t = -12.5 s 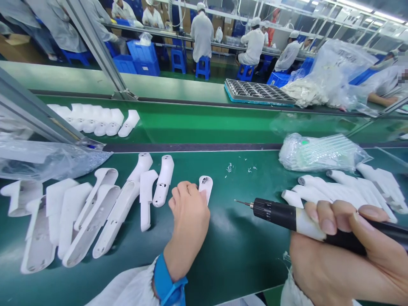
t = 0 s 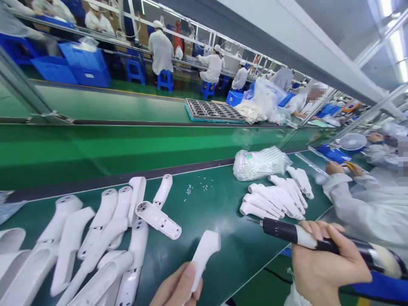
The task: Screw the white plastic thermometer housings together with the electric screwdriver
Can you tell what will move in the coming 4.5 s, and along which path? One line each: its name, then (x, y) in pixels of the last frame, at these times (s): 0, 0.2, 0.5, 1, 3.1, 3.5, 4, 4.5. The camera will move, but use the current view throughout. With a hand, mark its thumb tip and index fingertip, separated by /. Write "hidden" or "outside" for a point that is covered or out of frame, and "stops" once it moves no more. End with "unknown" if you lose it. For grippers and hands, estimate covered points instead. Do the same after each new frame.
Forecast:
black electric screwdriver: (316, 241) (322, 246) (316, 254) (300, 255) (273, 299) (265, 301) (261, 301) (245, 233)
white plastic thermometer housing: hidden hidden (194, 249) (174, 278) (201, 261) (204, 264) stops
right hand: (336, 239)/(339, 235) (341, 243)/(344, 240) (335, 251)/(340, 246) (312, 248)/(316, 241) (304, 299)/(316, 292) (283, 298)/(302, 300) (266, 290)/(287, 294) unknown

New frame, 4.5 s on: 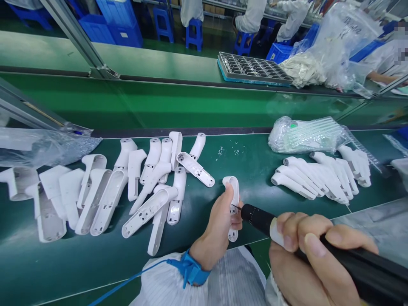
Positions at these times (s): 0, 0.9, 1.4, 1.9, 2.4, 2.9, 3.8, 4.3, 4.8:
black electric screwdriver: (284, 190) (270, 150) (272, 148) (288, 159) (316, 197) (315, 206) (313, 222) (319, 222) (317, 238)
white plastic thermometer housing: (233, 208) (213, 198) (214, 198) (213, 199) hidden hidden hidden (214, 197) (224, 213)
left hand: (230, 181)/(239, 202) (211, 205)/(209, 195) (213, 205)/(211, 195) (213, 202)/(211, 192) (229, 191)/(237, 187) (231, 194)/(228, 201) (232, 200)/(228, 206) (215, 202)/(209, 199) (224, 184)/(237, 204)

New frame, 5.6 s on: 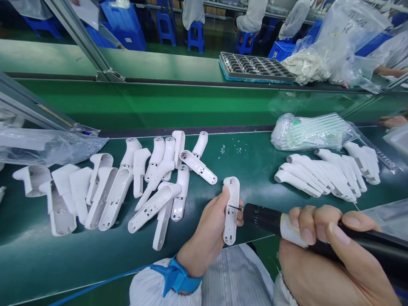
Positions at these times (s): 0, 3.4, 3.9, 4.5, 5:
black electric screwdriver: (309, 234) outside outside outside (308, 168)
white plastic thermometer housing: (231, 211) (267, 184) (315, 196) (296, 185) hidden
left hand: (230, 181)/(243, 202) (270, 195)/(265, 190) (302, 192)/(308, 187) (283, 178)/(287, 176) (234, 195)/(237, 187)
right hand: (327, 228)/(349, 228) outside outside outside (325, 150)/(317, 159)

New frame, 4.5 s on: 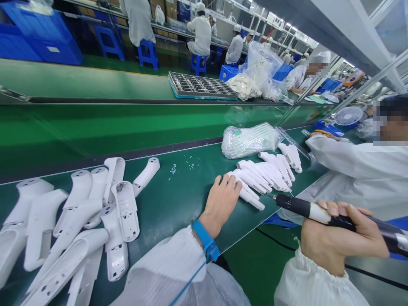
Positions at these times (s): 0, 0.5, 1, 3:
black electric screwdriver: (330, 218) (247, 177) hidden (234, 250)
white plastic thermometer housing: (127, 211) (127, 211) (127, 211) (166, 236)
left hand: (234, 190)/(238, 186) (190, 221)/(194, 210) (178, 228)/(183, 222) (160, 202)/(181, 214)
right hand: (348, 215)/(358, 217) (254, 160)/(252, 168) unknown

